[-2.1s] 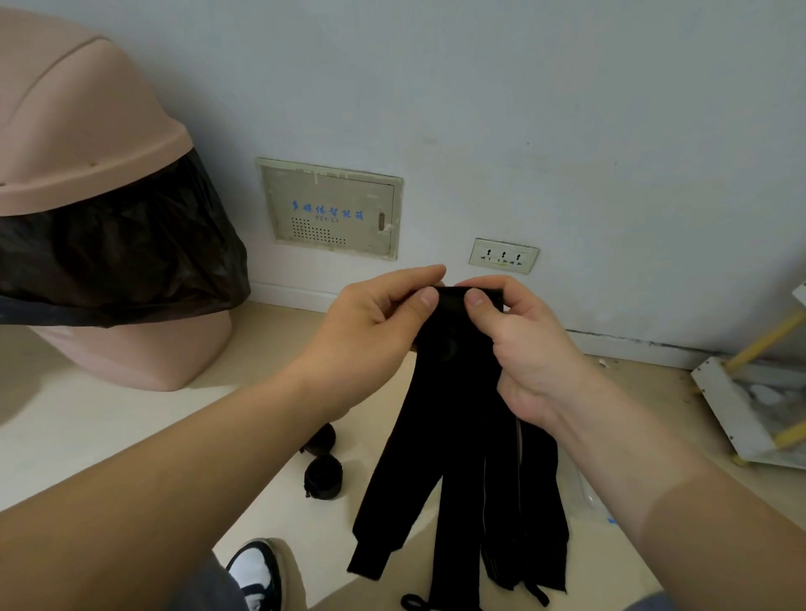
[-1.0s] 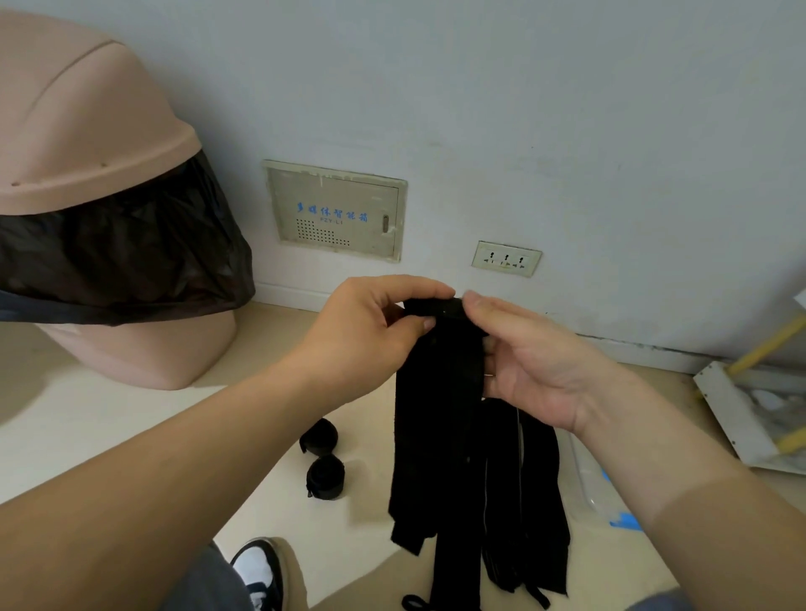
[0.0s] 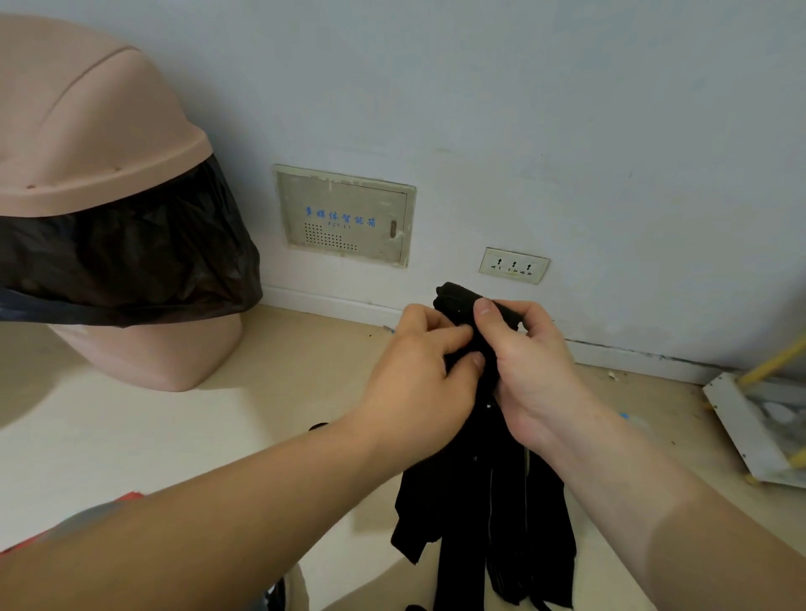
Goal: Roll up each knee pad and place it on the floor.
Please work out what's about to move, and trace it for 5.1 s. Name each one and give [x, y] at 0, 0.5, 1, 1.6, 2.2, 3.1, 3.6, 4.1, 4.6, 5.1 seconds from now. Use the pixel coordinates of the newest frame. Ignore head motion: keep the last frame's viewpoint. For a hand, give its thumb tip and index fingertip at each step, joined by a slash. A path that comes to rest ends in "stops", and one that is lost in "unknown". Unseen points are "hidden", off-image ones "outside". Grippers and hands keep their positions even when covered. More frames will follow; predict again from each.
black knee pad wrap: [474, 365] [461, 378] [444, 398] [445, 386] [427, 400] [450, 376] [467, 363] [460, 383] [462, 381] [453, 392]
left hand: [476, 353]/[488, 357] [436, 292]/[424, 285] [448, 327]/[459, 314] [438, 291]/[461, 331] [445, 292]/[452, 313] [448, 279]/[457, 302] [465, 282]/[464, 287] [466, 321]/[466, 299] [466, 322]/[471, 321] [470, 303]/[458, 309]
right hand: [475, 301]/[479, 302] [465, 323]/[470, 303] [471, 341]/[461, 313] [469, 348]/[452, 312] [464, 338]/[443, 281] [454, 332]/[454, 297] [459, 317]/[453, 283] [478, 286]/[444, 331] [469, 309]/[465, 317] [458, 349]/[462, 302]

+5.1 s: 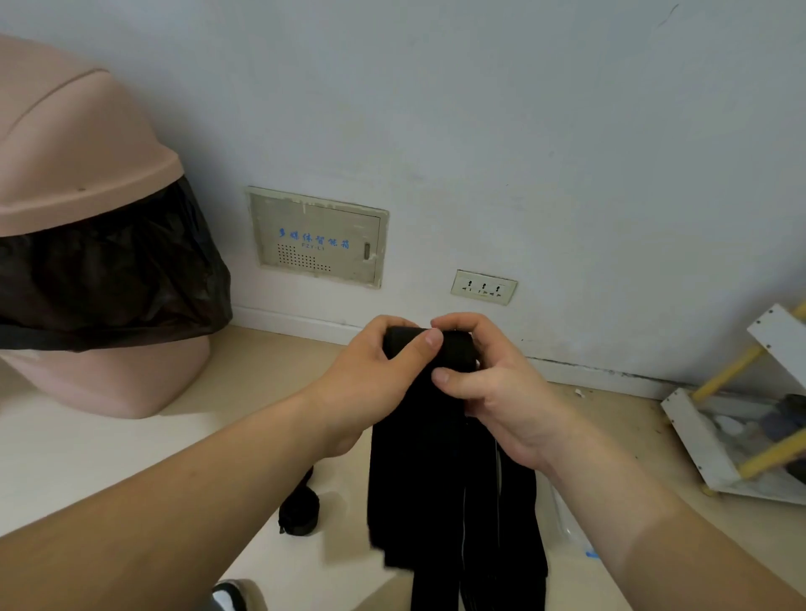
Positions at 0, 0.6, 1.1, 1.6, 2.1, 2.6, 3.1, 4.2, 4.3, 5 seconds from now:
black knee pad wrap: [422, 416] [426, 386] [445, 402] [436, 409] [423, 382] [427, 381] [431, 369] [453, 356] [444, 355] [435, 344]
left hand: [437, 328]/[426, 334] [415, 308]/[430, 332] [445, 316]/[433, 329] [442, 332]/[430, 325] [435, 328]/[429, 323] [427, 333]/[420, 326] [414, 304]/[431, 330] [443, 380]/[427, 391] [433, 375]/[423, 385] [402, 344]/[404, 349]
right hand: [426, 374]/[429, 327] [440, 338]/[433, 327] [463, 307]/[433, 325] [464, 303]/[423, 328] [435, 342]/[433, 328] [427, 345]/[423, 324] [441, 329]/[435, 341] [467, 316]/[450, 324] [453, 325]/[448, 323] [429, 345]/[455, 336]

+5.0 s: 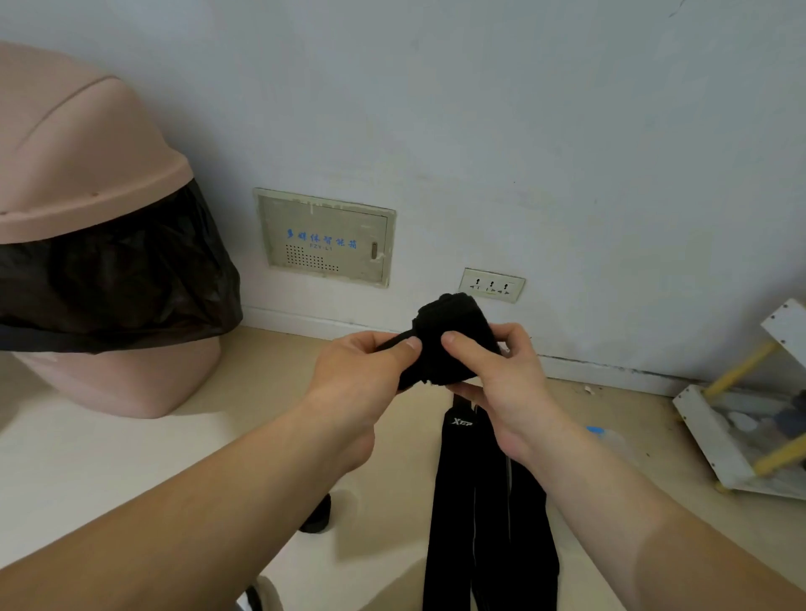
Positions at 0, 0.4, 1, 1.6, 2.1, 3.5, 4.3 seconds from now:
black knee pad wrap: [446, 343] [454, 353] [465, 355] [453, 349] [445, 396] hidden [335, 482]
black knee pad wrap with white Xtep logo: [453, 519] [453, 519] [453, 519] [453, 519] [453, 519] [453, 519] [457, 500]
left hand: [413, 343]/[414, 348] [425, 352]/[445, 362] [469, 426]/[470, 338] [395, 372]/[402, 333] [481, 419]/[459, 403] [367, 482]/[365, 448] [464, 541]/[456, 543]
right hand: [440, 344]/[465, 335] [427, 359]/[468, 357] [454, 335]/[473, 357] [462, 335]/[460, 334] [473, 373]/[457, 389] [437, 525]/[438, 542] [479, 539]/[481, 546]

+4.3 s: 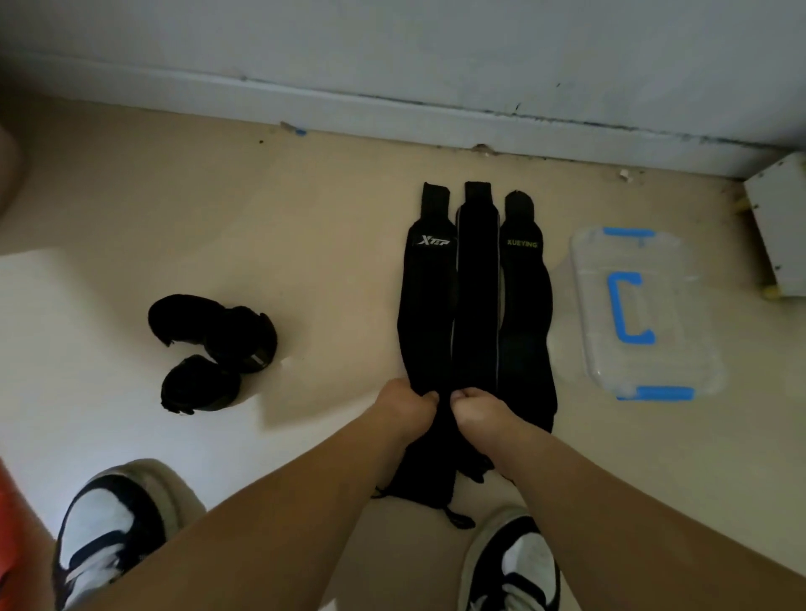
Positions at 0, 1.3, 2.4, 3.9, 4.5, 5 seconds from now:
black knee pad wrap with white Xtep logo: [427, 346] [129, 321] [478, 119] [152, 28] [327, 142] [370, 130]

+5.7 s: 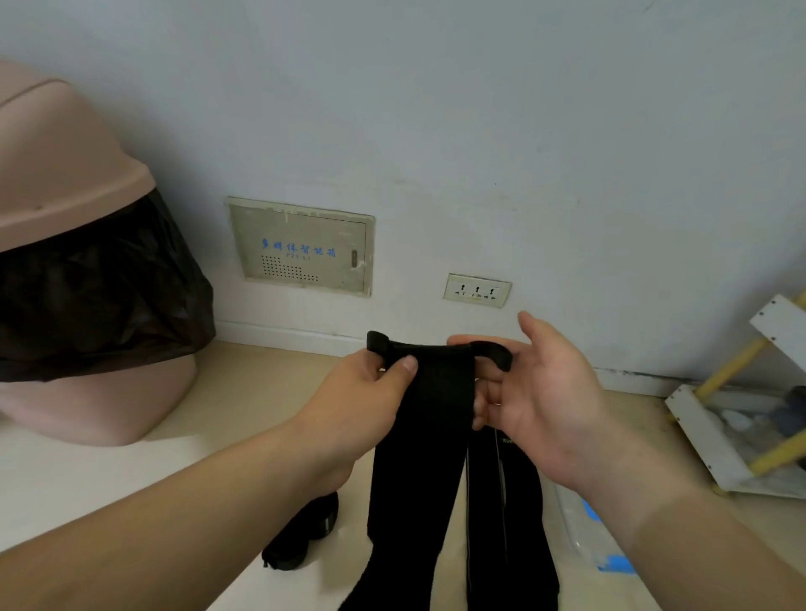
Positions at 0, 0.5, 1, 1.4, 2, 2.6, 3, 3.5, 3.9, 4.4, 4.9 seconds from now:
black knee pad wrap with white Xtep logo: [422, 447] [423, 424] [415, 477] [421, 456] [413, 471] [440, 444] [426, 446] [437, 455] [427, 454] [427, 448] [424, 446]
left hand: [412, 356]/[425, 375] [409, 355]/[423, 364] [412, 361]/[409, 309] [430, 356]/[438, 304] [428, 368]/[446, 329] [426, 365]/[449, 367] [426, 360]/[453, 351] [428, 341]/[463, 370] [427, 341]/[449, 367] [432, 344]/[443, 347] [428, 341]/[439, 348]
right hand: [506, 319]/[444, 349] [461, 356]/[444, 341] [442, 359]/[446, 355] [447, 357]/[448, 352] [441, 363]/[443, 366] [448, 359]/[436, 355] [449, 357]/[447, 340] [451, 372]/[441, 356] [448, 352]/[436, 342] [456, 352]/[436, 354] [451, 359]/[440, 336]

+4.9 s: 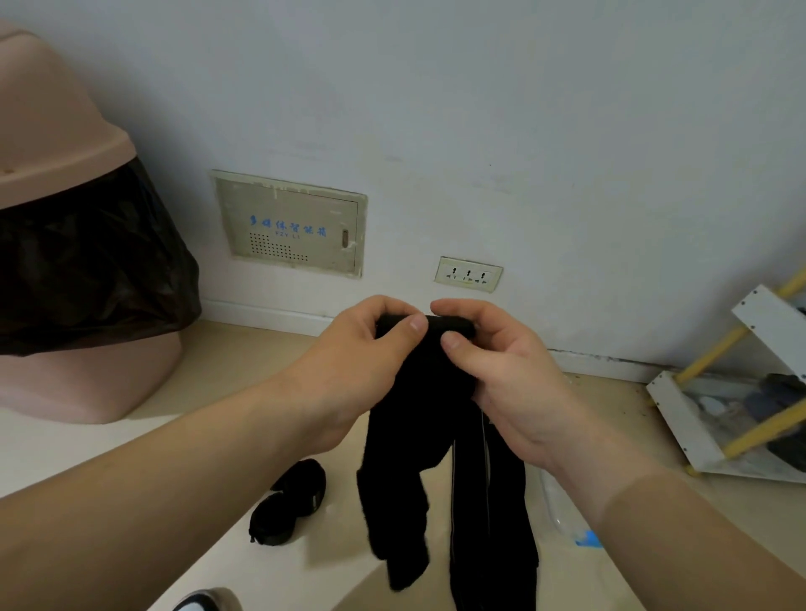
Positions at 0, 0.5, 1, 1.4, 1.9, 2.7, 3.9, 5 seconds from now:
black knee pad wrap with white Xtep logo: [413, 422] [418, 411] [417, 412] [420, 399] [415, 416] [408, 404] [439, 423] [438, 412]
left hand: [419, 318]/[430, 326] [423, 316]/[436, 339] [425, 338]/[430, 313] [417, 300]/[425, 320] [429, 309]/[429, 315] [417, 303]/[422, 306] [442, 358]/[451, 308] [449, 320]/[428, 317]
right hand: [442, 336]/[431, 313] [437, 338]/[431, 324] [443, 327]/[428, 329] [435, 347]/[426, 313] [463, 290]/[407, 324] [444, 319]/[419, 315] [454, 303]/[410, 331] [473, 291]/[425, 302]

